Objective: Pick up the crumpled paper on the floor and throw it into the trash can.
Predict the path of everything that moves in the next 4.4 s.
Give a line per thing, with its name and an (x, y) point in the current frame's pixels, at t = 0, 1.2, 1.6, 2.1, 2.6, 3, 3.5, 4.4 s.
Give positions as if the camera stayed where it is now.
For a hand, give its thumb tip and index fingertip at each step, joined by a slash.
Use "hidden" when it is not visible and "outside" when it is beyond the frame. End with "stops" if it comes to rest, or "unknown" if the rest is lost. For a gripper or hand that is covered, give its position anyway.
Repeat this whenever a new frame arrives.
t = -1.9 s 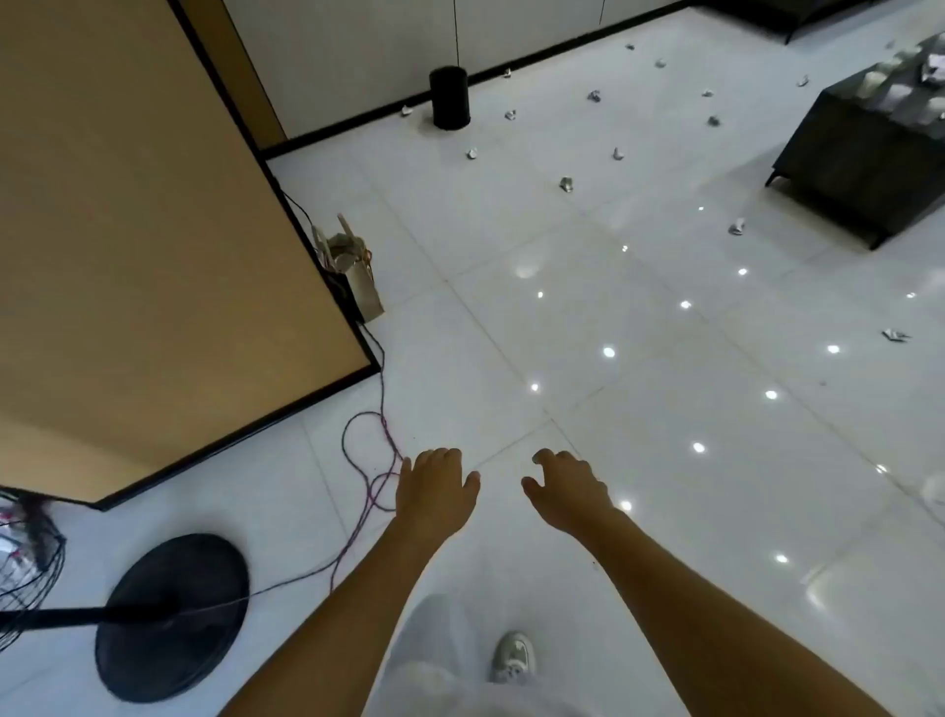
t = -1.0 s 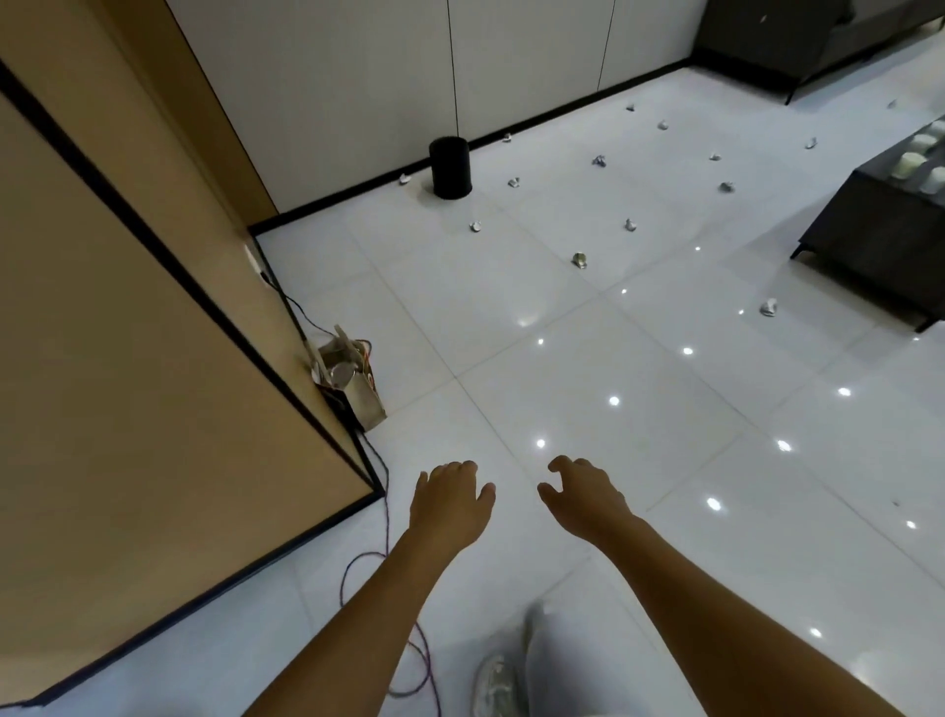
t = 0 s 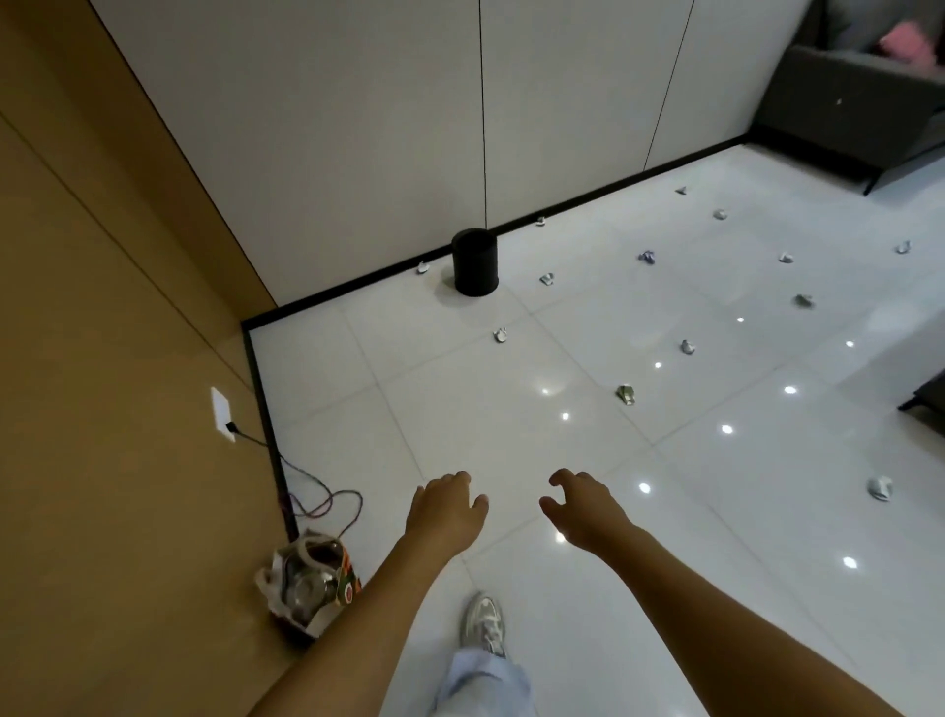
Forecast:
crumpled blue and white paper cup: (501, 336) (501, 336) (501, 336) (501, 336) (501, 336) (501, 336) (501, 335) (472, 247)
left hand: (483, 492)/(465, 477) (474, 228)/(466, 232) (456, 193)/(451, 198) (464, 188)/(462, 193) (469, 217)/(469, 222) (472, 255)/(474, 258) (482, 303)/(483, 305) (476, 239)/(479, 238)
right hand: (544, 495)/(553, 476) (513, 228)/(521, 232) (494, 200)/(503, 206) (496, 197)/(505, 201) (496, 229)/(506, 234) (494, 275)/(505, 280) (495, 326)/(510, 327) (467, 238)/(478, 237)

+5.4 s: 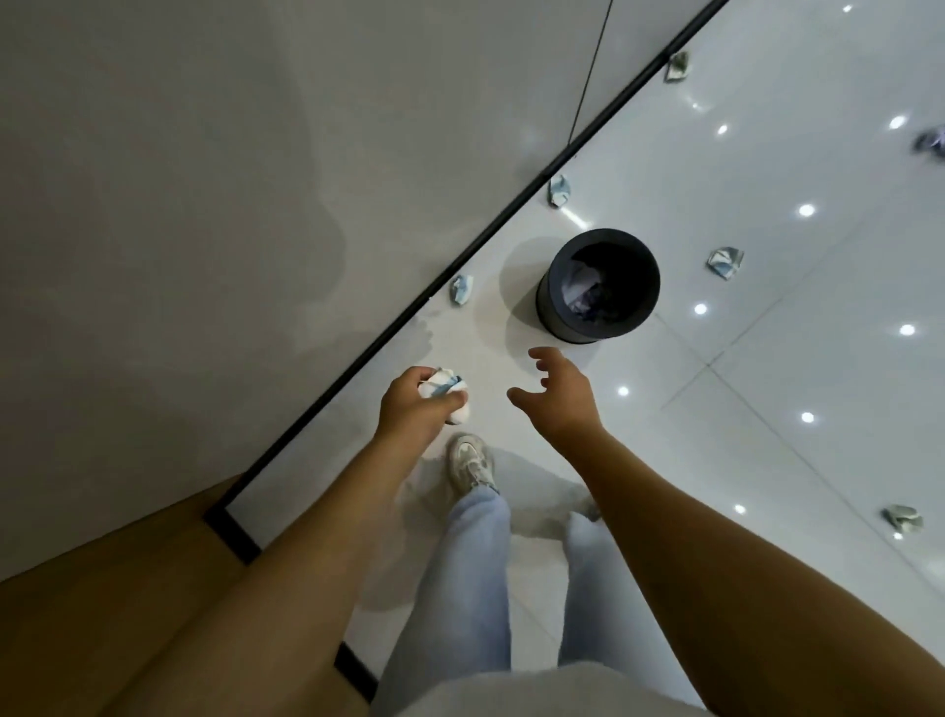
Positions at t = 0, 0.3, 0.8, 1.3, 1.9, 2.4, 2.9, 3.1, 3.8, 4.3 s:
crumpled blue and white paper cup: (444, 390) (420, 367) (440, 341) (430, 330) (440, 326) (482, 322) (537, 299) (565, 290) hidden hidden
crumpled blue and white paper cup: (461, 290) (461, 290) (461, 290) (461, 290) (466, 308) (545, 307) (606, 277) (610, 277) hidden hidden
left hand: (463, 394)/(446, 378) (437, 367)/(421, 354) (453, 338)/(441, 327) (442, 330)/(433, 318) (452, 326)/(444, 315) (498, 326)/(492, 311) (552, 303)/(545, 284) (581, 294)/(575, 275) (628, 294)/(619, 269) (711, 258)/(700, 238)
right hand: (509, 389)/(531, 350) (475, 354)/(498, 320) (477, 313)/(499, 292) (458, 304)/(476, 286) (465, 314)/(466, 297) (533, 310)/(546, 290) (591, 283)/(617, 265) (613, 301)/(631, 283) (696, 300)/(712, 288) (778, 265)/(804, 255)

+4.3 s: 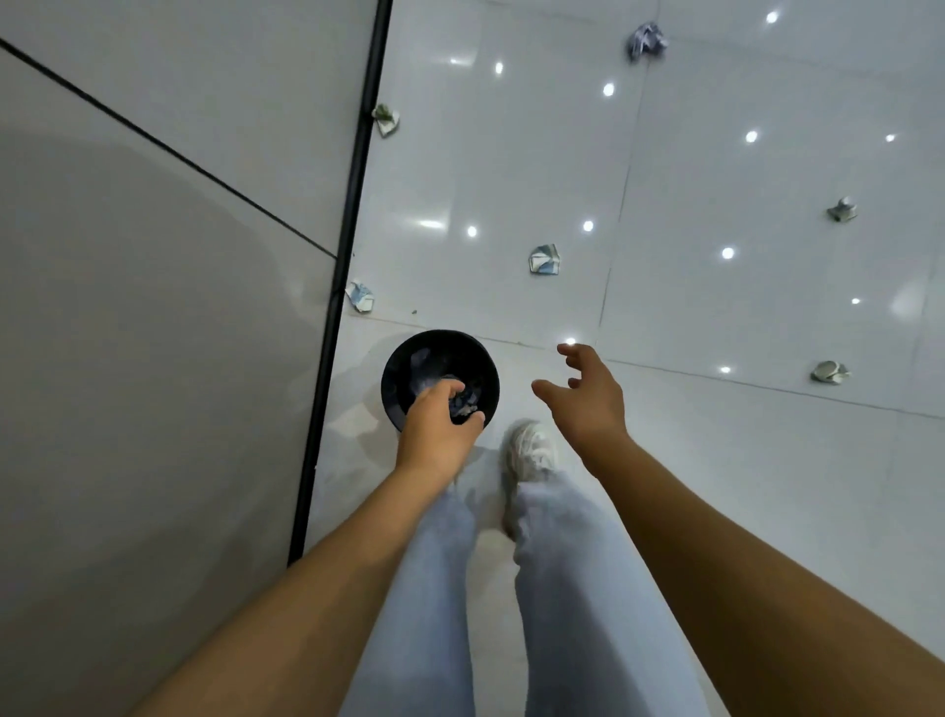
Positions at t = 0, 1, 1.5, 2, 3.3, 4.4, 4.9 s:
crumpled blue and white paper cup: (545, 260) (545, 260) (539, 261) (524, 261) (370, 317) (363, 357) (408, 434)
crumpled blue and white paper cup: (360, 297) (360, 297) (360, 297) (360, 297) (360, 297) (413, 290) (431, 380)
left hand: (478, 406)/(461, 381) (552, 253)/(536, 241) (517, 266)/(509, 258) (519, 259)/(503, 250) (378, 317)/(355, 308) (376, 351)/(346, 348) (422, 433)/(385, 434)
right hand: (539, 379)/(560, 343) (595, 231)/(598, 204) (548, 269)/(542, 242) (533, 259)/(532, 254) (395, 275)/(387, 258) (412, 306)/(394, 296) (454, 393)/(416, 369)

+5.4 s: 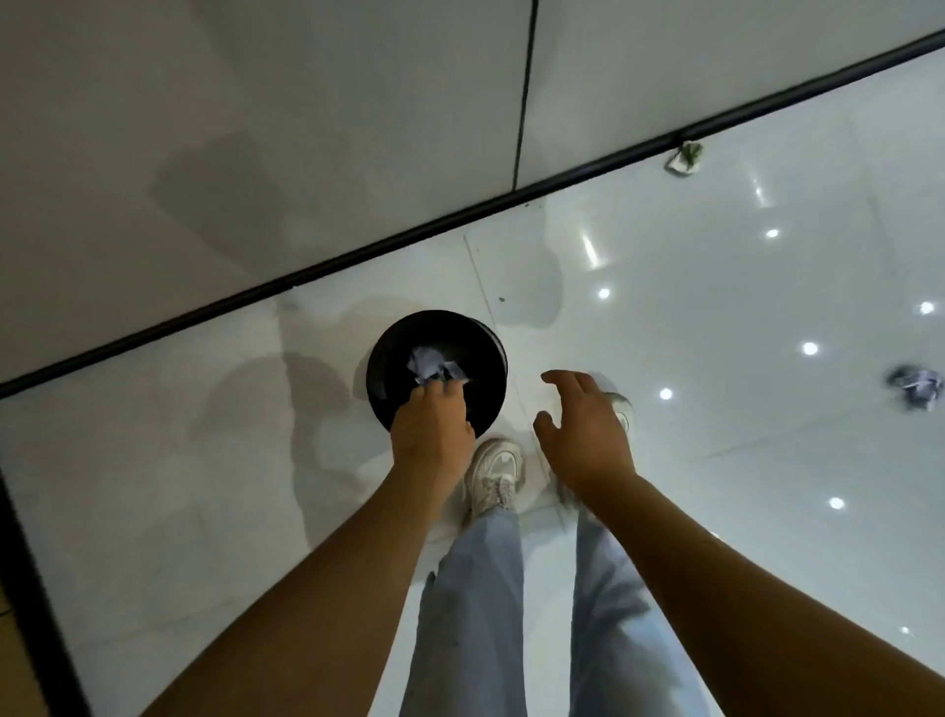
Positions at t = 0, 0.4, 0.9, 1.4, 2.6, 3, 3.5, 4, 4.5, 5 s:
crumpled green and white paper cup: (685, 158) (685, 158) (685, 158) (685, 158) (706, 163) (849, 175) outside outside outside outside
left hand: (465, 413)/(452, 375) (594, 377)/(582, 344) (842, 234)/(821, 204) (835, 101)/(816, 94) (685, 170)/(684, 155) (843, 190)/(869, 152) outside outside outside outside
right hand: (542, 409)/(544, 370) (662, 404)/(667, 365) (911, 314)/(918, 288) (933, 142)/(943, 139) (716, 156)/(717, 156) (859, 161)/(849, 172) outside outside outside (907, 380)/(924, 381)

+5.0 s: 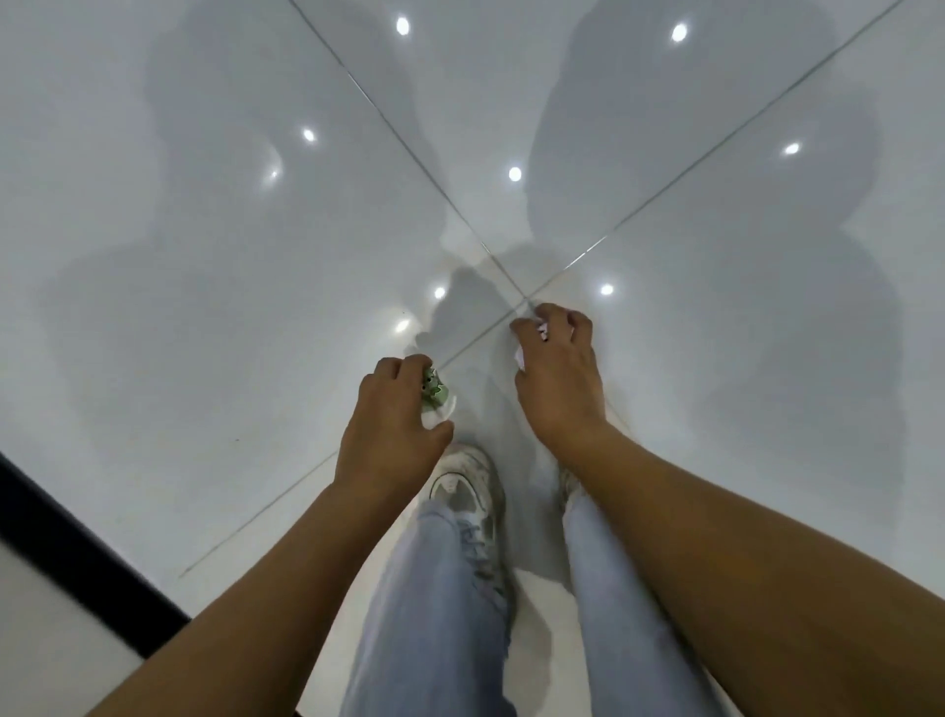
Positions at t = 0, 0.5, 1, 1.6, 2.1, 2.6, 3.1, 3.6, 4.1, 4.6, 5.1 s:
crumpled green and white paper cup: (437, 395) (494, 581) hidden hidden hidden outside outside hidden hidden hidden hidden
crumpled pale purple paper: (534, 336) (725, 562) hidden hidden outside outside outside hidden hidden hidden hidden
left hand: (452, 417)/(432, 358) (506, 672)/(490, 505) unknown
right hand: (531, 365)/(519, 321) (689, 577)/(696, 442) unknown

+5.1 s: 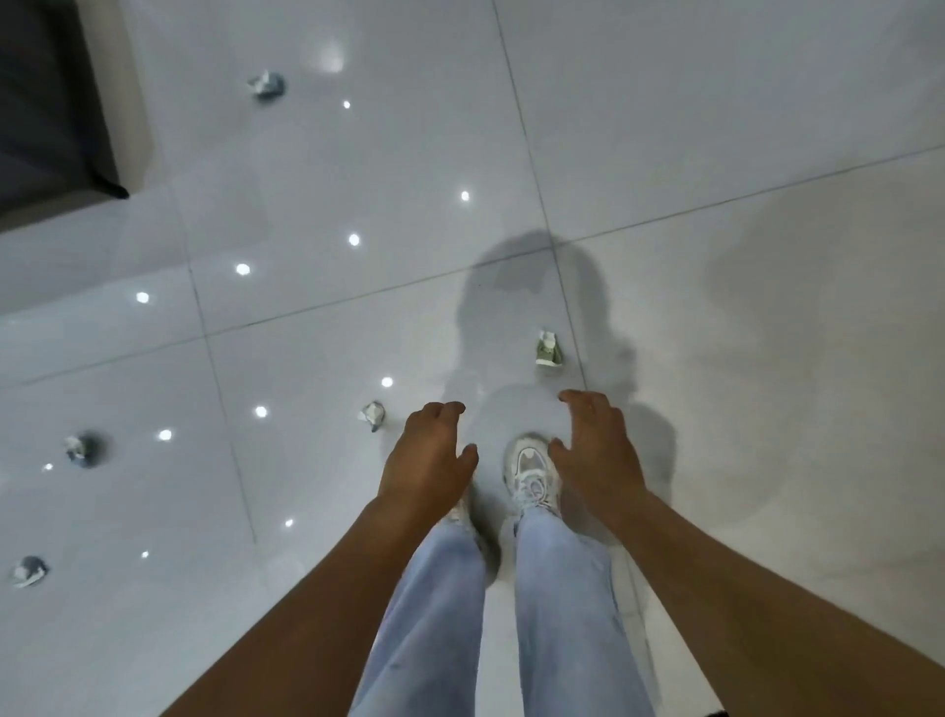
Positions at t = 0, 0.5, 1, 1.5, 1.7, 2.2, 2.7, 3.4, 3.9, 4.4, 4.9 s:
crushed green paper cup with white base: (548, 349) (548, 349) (496, 364) (370, 409) (326, 444) (263, 514) (340, 467) (253, 583) outside outside outside
small crumpled grey-white paper: (372, 415) (372, 415) (372, 415) (372, 415) (372, 415) (372, 415) (370, 424) (250, 541) (154, 700) outside outside
left hand: (473, 436)/(460, 393) (474, 389)/(466, 366) (465, 389)/(453, 356) (367, 424)/(359, 395) (325, 461)/(306, 433) (259, 525)/(242, 509) (341, 473)/(322, 464) (248, 593)/(226, 588) outside outside outside
right hand: (559, 438)/(564, 392) (547, 370)/(540, 340) (489, 366)/(490, 356) (355, 428)/(348, 416) (308, 465)/(315, 447) (300, 458)/(303, 440) (376, 437)/(356, 417) (240, 554)/(230, 540) outside/(146, 704) outside outside

